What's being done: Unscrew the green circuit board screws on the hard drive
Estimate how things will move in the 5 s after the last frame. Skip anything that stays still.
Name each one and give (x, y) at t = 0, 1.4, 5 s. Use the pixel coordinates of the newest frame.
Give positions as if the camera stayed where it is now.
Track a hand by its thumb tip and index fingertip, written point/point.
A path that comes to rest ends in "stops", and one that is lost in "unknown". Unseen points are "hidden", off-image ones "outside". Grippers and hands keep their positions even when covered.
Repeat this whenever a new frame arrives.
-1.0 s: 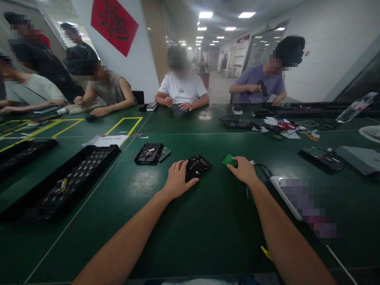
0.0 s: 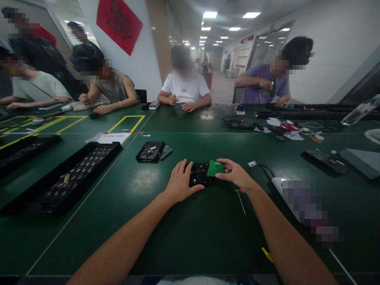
green circuit board: (216, 169) (210, 175) (209, 176)
left hand: (203, 185)/(194, 162) (190, 175)/(190, 179) (194, 167)/(196, 150)
right hand: (216, 175)/(217, 160) (215, 172)/(217, 168) (215, 173)/(216, 170)

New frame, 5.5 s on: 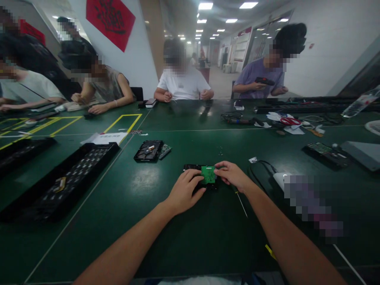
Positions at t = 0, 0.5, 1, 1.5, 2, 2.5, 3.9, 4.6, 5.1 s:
right hand: (214, 171)/(215, 167) (215, 171)/(215, 167) (215, 171)/(215, 167) (215, 172)/(215, 167) (215, 172)/(215, 167) (215, 171)/(215, 167) (213, 174)/(213, 167) (210, 178)/(212, 166) (210, 178)/(212, 167)

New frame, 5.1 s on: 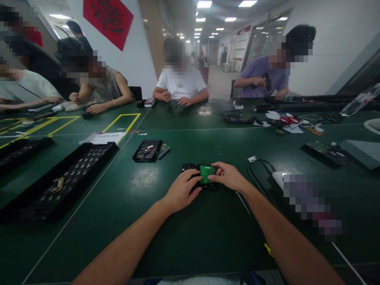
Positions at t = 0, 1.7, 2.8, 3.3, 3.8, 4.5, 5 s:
yellow and black screwdriver: (239, 195) (240, 151) (226, 144) (222, 143) (223, 145) (227, 146) (225, 150)
right hand: (209, 177)/(211, 166) (233, 152)/(237, 142) (224, 145)/(227, 145) (219, 145)/(222, 145) (216, 149)/(222, 150) (221, 149)/(225, 151) (220, 152)/(222, 153)

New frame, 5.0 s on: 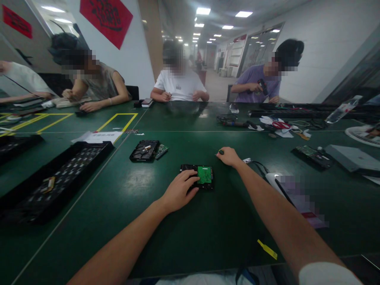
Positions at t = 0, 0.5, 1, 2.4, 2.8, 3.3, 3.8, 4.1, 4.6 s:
green circuit board: (204, 175) (205, 175) (205, 175) (205, 172) (202, 179) (202, 179) (202, 179) (200, 180) (198, 182)
yellow and black screwdriver: (221, 152) (227, 156) (222, 158) (224, 158) (223, 158) (228, 157) (223, 159) stops
left hand: (197, 189)/(201, 178) (197, 188)/(202, 178) (200, 188)/(203, 176) (215, 187)/(214, 173) (197, 196)/(208, 183) (200, 194)/(207, 182) (200, 193)/(207, 182) (197, 183)/(199, 173) (184, 173)/(186, 166)
right hand: (217, 154)/(219, 155) (223, 156)/(224, 157) (222, 159)/(221, 158) (223, 159)/(223, 157) (223, 159)/(222, 157) (228, 158)/(227, 156) (222, 160)/(221, 158) stops

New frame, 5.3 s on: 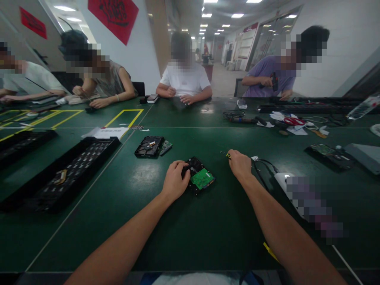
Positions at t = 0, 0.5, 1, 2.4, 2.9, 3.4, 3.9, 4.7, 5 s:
green circuit board: (202, 179) (202, 178) (202, 179) (202, 179) (209, 182) (209, 182) (205, 172) (201, 167) (203, 167)
left hand: (188, 170)/(189, 164) (188, 170)/(190, 165) (188, 170)/(189, 165) (188, 170)/(189, 165) (188, 171)/(190, 170) (204, 193)/(206, 172) (203, 183)/(199, 162) (198, 180)/(194, 161) (200, 183)/(195, 164)
right hand: (231, 156)/(228, 155) (235, 155)/(235, 153) (231, 157)/(229, 154) (227, 158)/(225, 155) (228, 156)/(227, 156) (229, 159)/(230, 158) (226, 159)/(226, 159) (229, 159)/(230, 159) (223, 163)/(220, 162)

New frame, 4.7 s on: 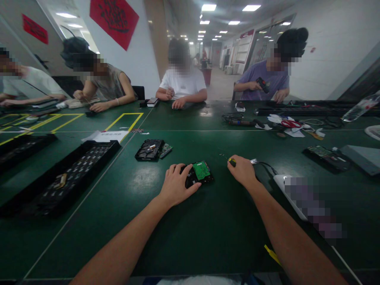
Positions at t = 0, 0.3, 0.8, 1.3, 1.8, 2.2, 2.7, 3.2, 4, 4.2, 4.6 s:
black hard drive: (197, 174) (199, 176) (204, 183) stops
yellow and black screwdriver: (232, 162) (227, 165) (223, 171) (222, 172) (220, 177) stops
left hand: (199, 183)/(195, 164) (201, 186)/(196, 167) (201, 183)/(203, 170) (203, 189)/(209, 177) (208, 208)/(210, 178) (208, 207)/(210, 178) (208, 207)/(210, 178) (208, 206)/(211, 180) stops
right hand: (229, 162)/(230, 161) (223, 166)/(220, 165) (218, 172)/(215, 172) (215, 172)/(214, 173) (214, 180)/(213, 181) stops

